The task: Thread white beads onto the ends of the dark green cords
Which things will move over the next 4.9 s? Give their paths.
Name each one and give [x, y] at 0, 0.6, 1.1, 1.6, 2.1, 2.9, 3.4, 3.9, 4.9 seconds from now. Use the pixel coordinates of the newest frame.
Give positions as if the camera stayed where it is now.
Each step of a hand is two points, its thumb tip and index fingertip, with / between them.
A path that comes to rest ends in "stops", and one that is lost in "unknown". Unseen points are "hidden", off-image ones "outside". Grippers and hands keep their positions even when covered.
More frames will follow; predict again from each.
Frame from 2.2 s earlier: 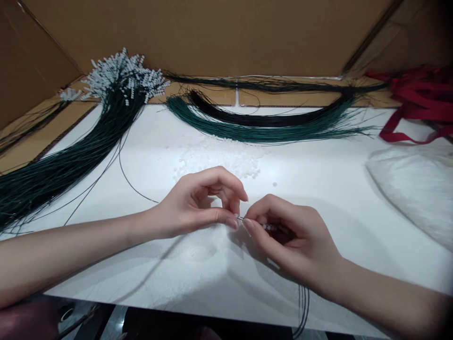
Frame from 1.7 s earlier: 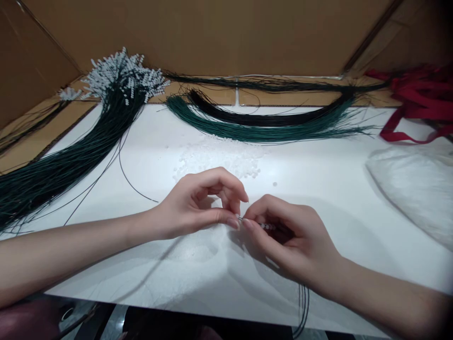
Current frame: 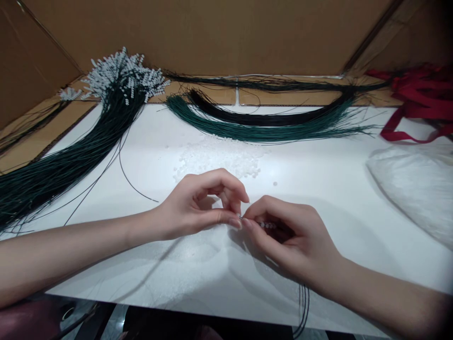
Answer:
right hand: [248, 225]/[252, 235] [250, 224]/[256, 234] [251, 221]/[255, 233] [251, 223]/[254, 235] [251, 225]/[255, 237] [250, 220]/[250, 221] [252, 218]/[251, 217] [251, 228]/[248, 220] [246, 225]/[255, 239]

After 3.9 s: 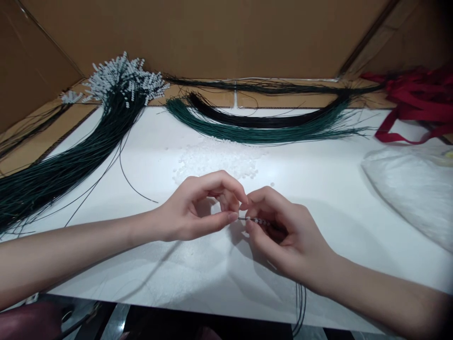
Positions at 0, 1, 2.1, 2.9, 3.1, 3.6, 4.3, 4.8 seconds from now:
left hand: [241, 219]/[245, 205] [237, 217]/[242, 206] [234, 207]/[240, 194] [237, 213]/[241, 196] [237, 212]/[240, 195] [228, 197]/[238, 188] [220, 188]/[233, 185] [229, 191]/[234, 193]
right hand: [248, 227]/[246, 220] [244, 224]/[253, 238] [246, 217]/[252, 232] [248, 215]/[250, 229] [248, 215]/[250, 229] [246, 214]/[250, 228] [246, 217]/[249, 231] [246, 218]/[249, 232]

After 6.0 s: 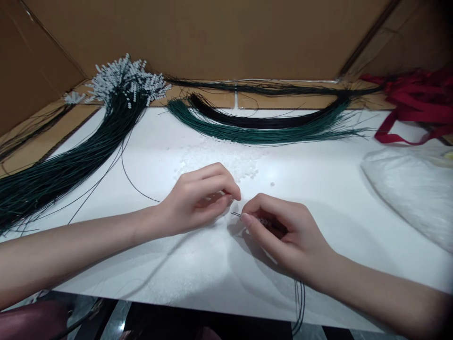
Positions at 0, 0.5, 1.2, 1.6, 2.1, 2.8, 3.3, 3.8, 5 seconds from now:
left hand: [226, 198]/[239, 201] [229, 200]/[240, 203] [227, 194]/[238, 197] [213, 189]/[233, 181] [215, 189]/[234, 186] [219, 196]/[237, 192] [226, 194]/[237, 192] [225, 193]/[240, 194] [236, 205]/[244, 192]

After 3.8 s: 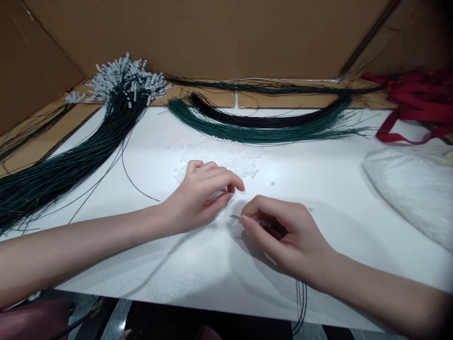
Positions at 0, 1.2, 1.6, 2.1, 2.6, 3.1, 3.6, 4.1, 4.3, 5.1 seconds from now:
left hand: [226, 192]/[240, 193] [237, 204]/[244, 191] [237, 209]/[246, 191] [237, 212]/[246, 190] [237, 211]/[246, 192] [237, 211]/[246, 191] [237, 212]/[247, 194] stops
right hand: [246, 221]/[250, 235] [247, 217]/[251, 230] [250, 212]/[252, 225] [250, 210]/[252, 223] [250, 210]/[254, 224] [250, 211]/[252, 224] stops

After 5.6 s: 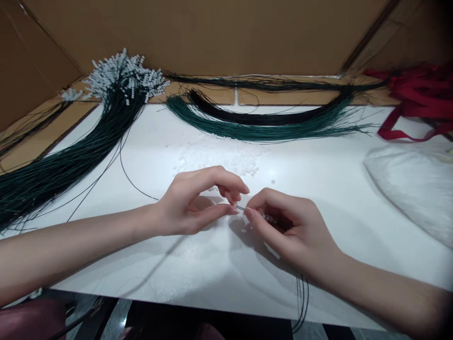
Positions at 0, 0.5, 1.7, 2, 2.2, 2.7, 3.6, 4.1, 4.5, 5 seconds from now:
left hand: [238, 216]/[247, 195] [238, 215]/[249, 196] [238, 218]/[252, 200] [232, 214]/[250, 202] [231, 218]/[250, 206] [228, 218]/[249, 208] [220, 191]/[236, 184] [219, 182]/[231, 180] [230, 188]/[239, 183] [236, 199]/[239, 189]
right hand: [249, 213]/[251, 227] [249, 213]/[252, 226] [248, 214]/[247, 225] [246, 218]/[249, 228] [245, 220]/[248, 223] [255, 227]/[252, 230] [248, 221]/[249, 231] [248, 222]/[250, 232] [248, 221]/[249, 231] [248, 215]/[250, 227]

